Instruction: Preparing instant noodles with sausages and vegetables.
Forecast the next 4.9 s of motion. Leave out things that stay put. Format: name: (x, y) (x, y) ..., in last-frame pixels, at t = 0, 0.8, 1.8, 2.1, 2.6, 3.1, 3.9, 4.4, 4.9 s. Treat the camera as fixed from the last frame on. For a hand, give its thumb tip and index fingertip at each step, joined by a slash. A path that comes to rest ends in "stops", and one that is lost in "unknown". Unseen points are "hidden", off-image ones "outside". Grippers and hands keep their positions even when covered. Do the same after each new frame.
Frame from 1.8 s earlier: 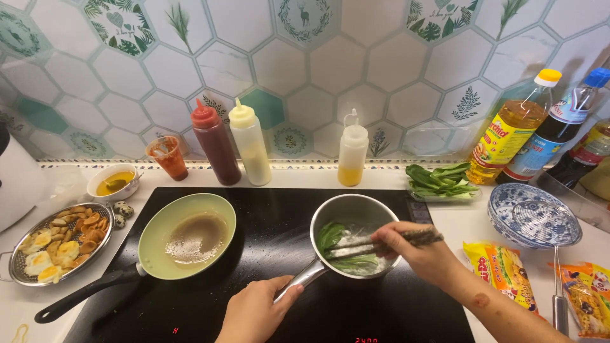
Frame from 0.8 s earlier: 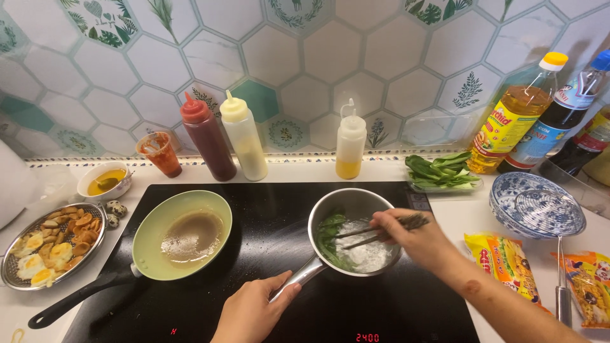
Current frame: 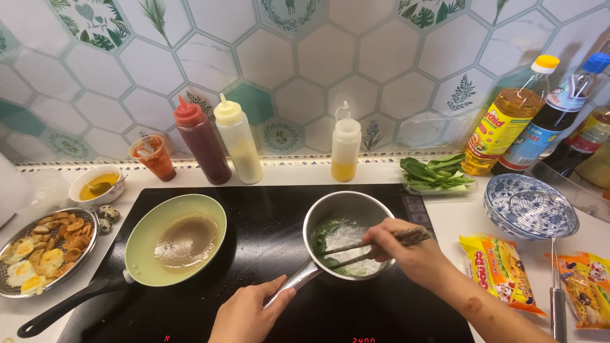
pair of dark patterned chopsticks: (378, 248) (381, 231) (388, 226) (380, 235) (411, 225) (413, 227) (371, 232) (372, 231) (387, 243)
right hand: (379, 230)/(371, 238) (380, 216)/(371, 225) (386, 213)/(378, 218) (380, 222)/(371, 229) (420, 197)/(411, 218) (422, 197)/(409, 215) (371, 219)/(366, 227) (373, 222)/(369, 227) (376, 222)/(383, 239)

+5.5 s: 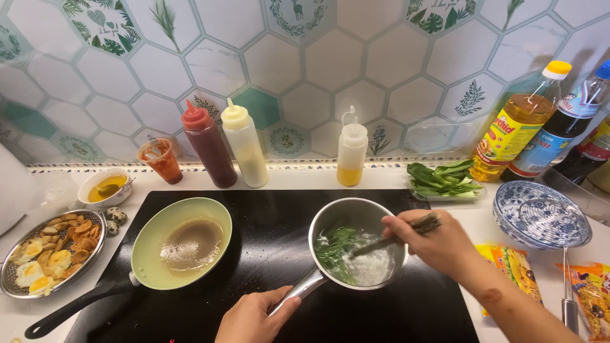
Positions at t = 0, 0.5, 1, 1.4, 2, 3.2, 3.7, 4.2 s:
pair of dark patterned chopsticks: (395, 238) (395, 229) (389, 233) (386, 234) (386, 245) (397, 239) (413, 233) (390, 248)
right hand: (386, 221)/(387, 234) (394, 213)/(390, 226) (391, 225)/(385, 231) (389, 228)/(383, 232) (385, 236)/(384, 241) (402, 235)/(394, 236) (416, 223)/(408, 229) (389, 237)/(384, 243)

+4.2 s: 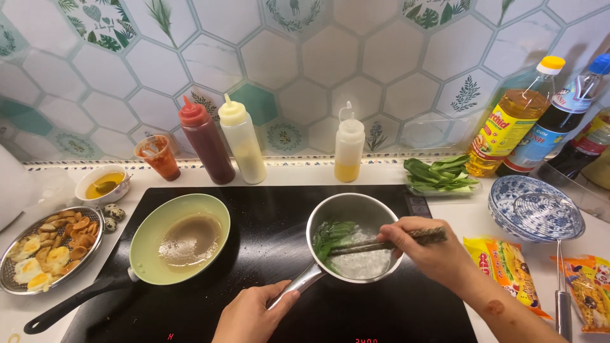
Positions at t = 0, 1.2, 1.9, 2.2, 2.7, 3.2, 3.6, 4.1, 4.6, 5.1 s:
pair of dark patterned chopsticks: (387, 243) (399, 227) (401, 231) (389, 230) (387, 237) (413, 232) (406, 236) (395, 228) (383, 231) (390, 234)
right hand: (387, 232)/(382, 237) (409, 218)/(397, 220) (410, 220)/(400, 224) (394, 227)/(385, 227) (389, 229)/(384, 232) (412, 209)/(409, 224) (399, 213)/(402, 229) (400, 214)/(395, 222) (382, 227)/(375, 224) (395, 229)/(387, 226)

